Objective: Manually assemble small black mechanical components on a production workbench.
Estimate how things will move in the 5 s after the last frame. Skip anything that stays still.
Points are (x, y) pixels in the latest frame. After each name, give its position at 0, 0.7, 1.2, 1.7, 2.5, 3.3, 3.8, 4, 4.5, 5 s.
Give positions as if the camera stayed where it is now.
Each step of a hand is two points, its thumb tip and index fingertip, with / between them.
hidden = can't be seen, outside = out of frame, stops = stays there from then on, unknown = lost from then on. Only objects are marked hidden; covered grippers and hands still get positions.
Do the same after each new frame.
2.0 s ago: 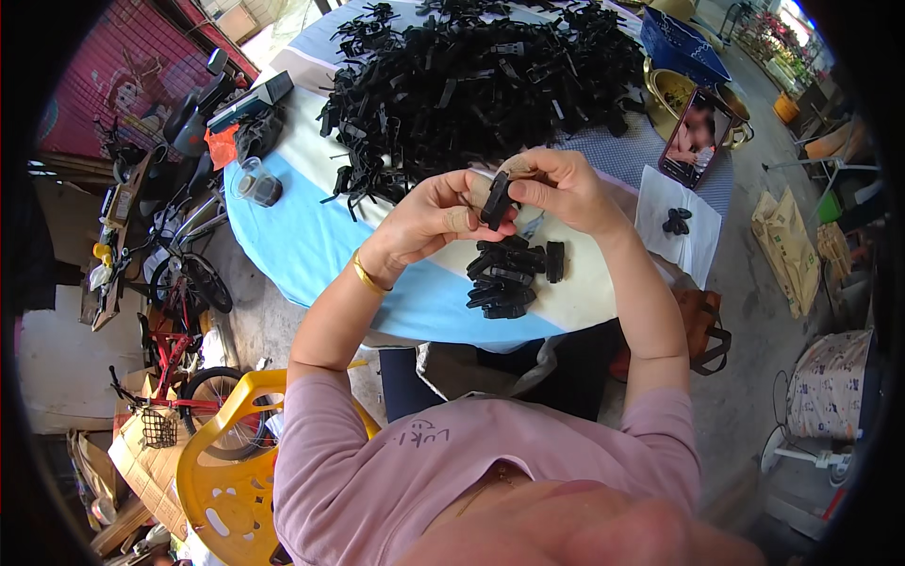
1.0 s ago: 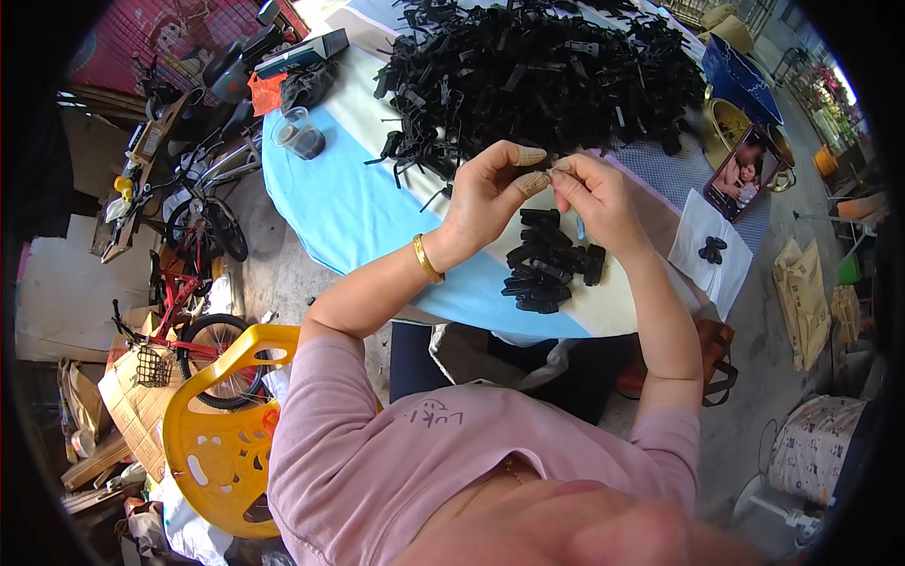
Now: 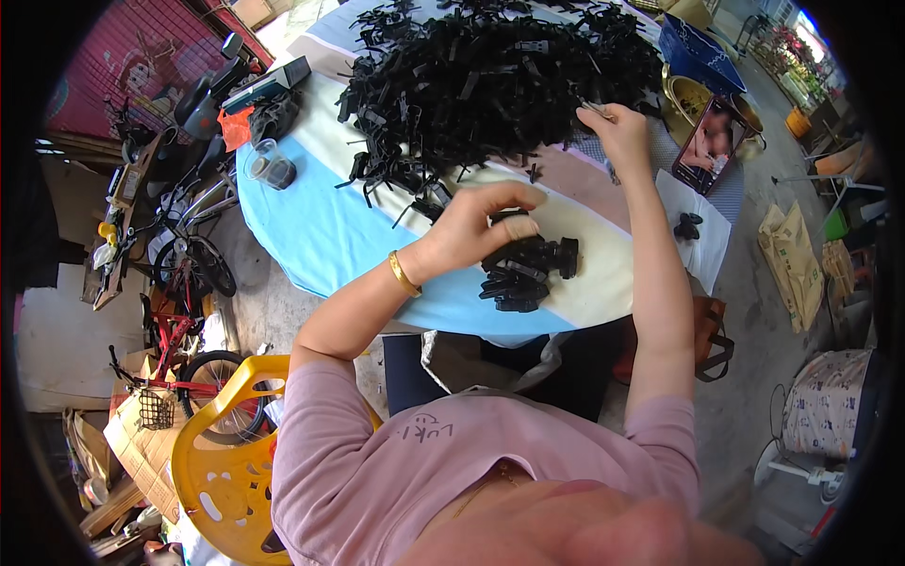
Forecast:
small metal trimming knife with blue handle: (597, 110) (537, 168) (513, 177) (508, 170) (509, 166) (534, 182) (543, 214) (545, 218) (561, 202) (548, 148)
black plastic part: hidden (483, 148) (467, 145) (486, 164) (494, 178) (513, 198) (500, 165) (501, 166) (509, 193) hidden
left hand: (531, 231)/(539, 203) (496, 170)/(500, 135) (474, 153)/(478, 114) (506, 184)/(494, 150) (508, 196)/(494, 137) (506, 207)/(506, 197) (505, 184)/(500, 155) (505, 183)/(501, 162) (518, 204)/(509, 167) (654, 391)/(687, 411)
right hand: (580, 112)/(590, 117) (521, 180)/(521, 177) (502, 191)/(501, 174) (515, 171)/(502, 168) (507, 192)/(507, 172) (521, 194)/(508, 177) (519, 172)/(515, 177) (515, 175)/(514, 183) (535, 146)/(534, 152) (532, 146)/(538, 145)

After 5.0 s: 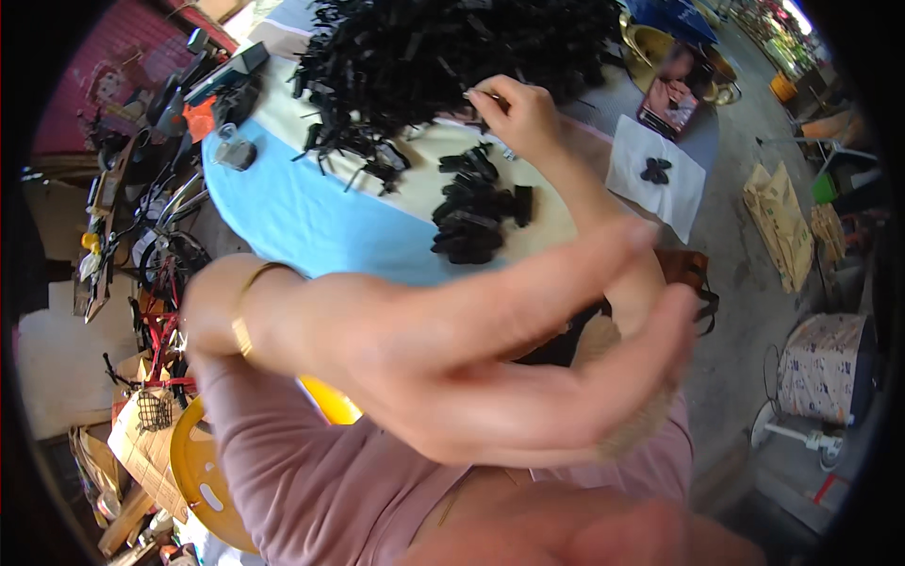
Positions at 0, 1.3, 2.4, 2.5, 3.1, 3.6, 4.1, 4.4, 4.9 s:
small metal trimming knife with blue handle: (488, 96) (480, 95) (475, 94) (476, 90) (455, 113) (480, 101) (466, 104) (491, 151) (480, 93)
black plastic part: hidden hidden hidden hidden (413, 73) (453, 98) (451, 95) (444, 101) (424, 90)
left hand: (571, 312)/(631, 341) (623, 398)/(671, 343) (392, 103)/(406, 57) (402, 82)/(416, 39) (423, 88)/(407, 55) (454, 116)/(448, 82) (453, 110)/(451, 86) (455, 112)/(448, 90) (417, 79)/(427, 61)
right hand: (470, 96)/(478, 95) (472, 95)/(476, 90) (468, 99)/(471, 90) (467, 97)/(471, 89) (452, 123)/(455, 104) (458, 114)/(469, 104) (471, 101)/(466, 108) (465, 105)/(461, 115) (465, 105)/(464, 96)

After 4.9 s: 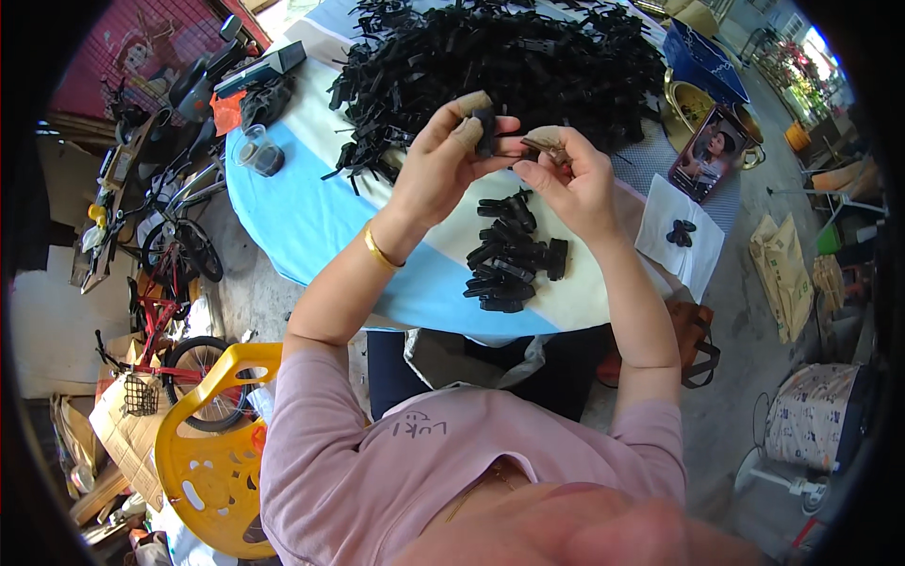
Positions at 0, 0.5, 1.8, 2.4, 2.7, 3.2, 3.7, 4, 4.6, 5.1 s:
small metal trimming knife with blue handle: (543, 147) (552, 209) (599, 190) (580, 139) (530, 169) (549, 206) (519, 162) (553, 204) (569, 207) (555, 203)
black plastic part: (485, 132) (515, 154) (518, 180) hidden hidden hidden hidden hidden hidden hidden
black plastic part: hidden hidden hidden (551, 160) (503, 140) (495, 147) (500, 155) (504, 152) (530, 176) (522, 162)
left hand: (482, 120)/(490, 101) (514, 171)/(522, 129) (524, 203)/(526, 165) (511, 159)/(514, 139) (493, 156)/(514, 108) (512, 166)/(503, 130) (513, 170)/(508, 143) (520, 172)/(508, 128) (511, 189)/(531, 167) (512, 172)/(498, 164)
right hand: (526, 157)/(526, 147) (522, 171)/(524, 152) (578, 127)/(573, 118) (561, 147)/(565, 143) (514, 180)/(514, 167) (533, 152)/(521, 150) (520, 161)/(509, 168) (531, 148)/(524, 147) (552, 162)/(541, 146) (543, 152)/(530, 146)

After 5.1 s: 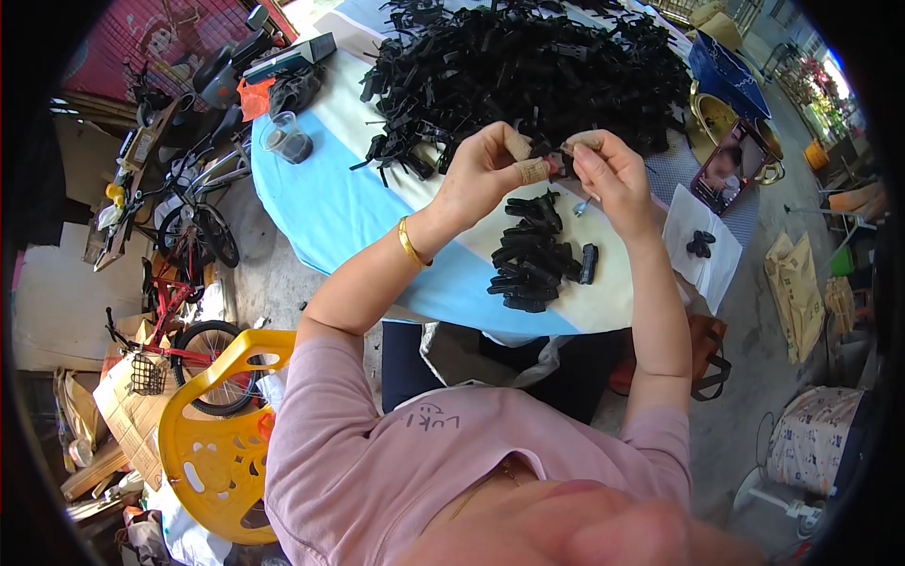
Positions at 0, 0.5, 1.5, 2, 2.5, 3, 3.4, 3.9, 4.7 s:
small metal trimming knife with blue handle: (583, 204) (571, 213) (589, 151) (542, 177) (552, 161) (574, 215) (572, 214) (573, 212) (571, 156)
black plastic part: (553, 163) (534, 158) hidden hidden hidden hidden hidden hidden hidden
black plastic part: hidden hidden (568, 122) (529, 141) (536, 152) (535, 149) (537, 149) (539, 140) (543, 167)
left hand: (542, 172)/(529, 163) (542, 173)/(538, 149) (542, 159)/(545, 129) (519, 142)/(531, 116) (543, 177)/(534, 136) (541, 169)/(538, 137) (540, 168)/(539, 140) (532, 150)/(531, 128) (554, 188)/(558, 146)
right hand: (573, 154)/(561, 147) (554, 164)/(548, 171) (577, 162)/(576, 153) (544, 178)/(546, 168) (562, 160)/(553, 165) (558, 160)/(550, 165) (556, 161)/(550, 168) (555, 159)/(549, 160) (555, 159)/(559, 155)

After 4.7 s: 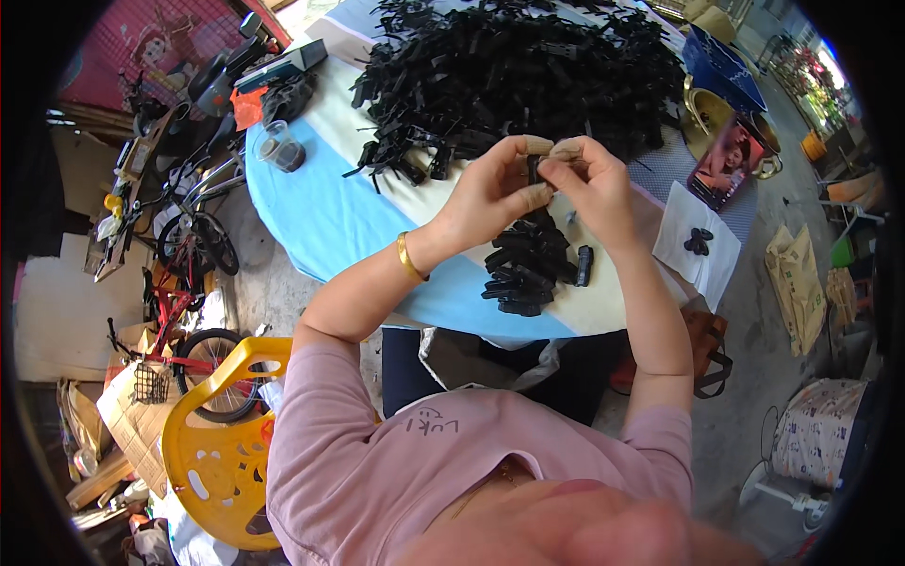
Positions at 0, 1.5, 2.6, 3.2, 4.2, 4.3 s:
small metal trimming knife with blue handle: (563, 157) (596, 145) hidden (552, 156) (565, 213) (564, 213)
black plastic part: (534, 170) (534, 220) hidden hidden hidden hidden
black plastic part: hidden (585, 152) (530, 152) (512, 143) (530, 156) (530, 156)
left hand: (546, 191)/(549, 147) (559, 243)/(562, 224) (514, 140)/(539, 143) (513, 144)/(506, 114) (539, 174)/(528, 146) (538, 174)/(527, 147)
right hand: (546, 161)/(550, 156) (586, 150)/(598, 133) (536, 173)/(540, 156) (550, 160)/(549, 143) (550, 166)/(544, 168) (549, 166)/(543, 168)

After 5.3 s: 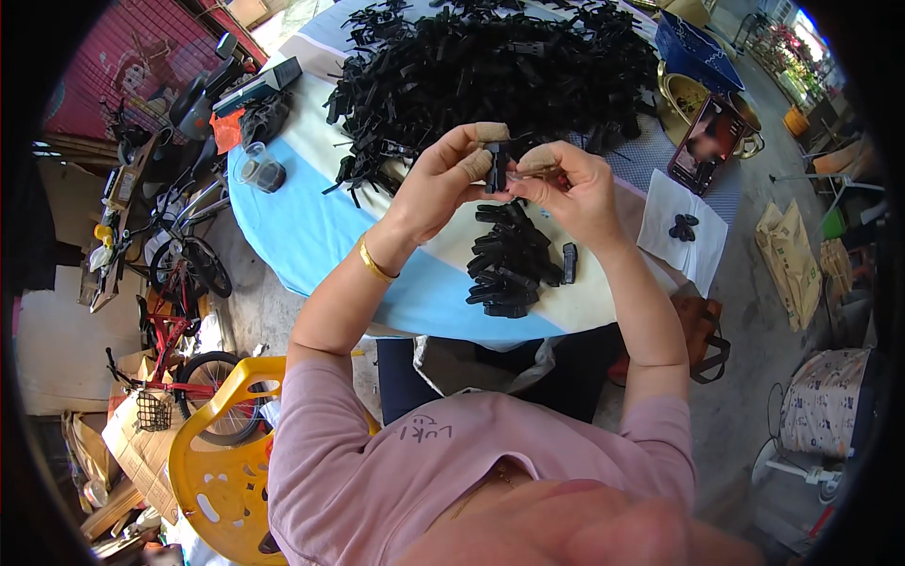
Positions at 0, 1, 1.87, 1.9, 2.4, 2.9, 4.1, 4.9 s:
small metal trimming knife with blue handle: (537, 173) (513, 165) (575, 153) (577, 147) (526, 159) (505, 165) (516, 164) (539, 162)
black plastic part: hidden hidden (556, 149) (547, 154) (504, 154) (490, 153) (496, 177) (516, 189)
left hand: (487, 153)/(504, 132) (504, 175)/(497, 148) (526, 210)/(534, 179) (525, 206)/(528, 165) (519, 197)/(499, 115) (509, 175)/(500, 132) (516, 194)/(507, 129) (509, 194)/(512, 189)
right hand: (514, 188)/(523, 173) (515, 168)/(501, 171) (583, 161)/(583, 148) (583, 157)/(585, 144) (507, 165)/(501, 148) (514, 159)/(499, 159) (505, 177)/(508, 158) (532, 169)/(516, 159)

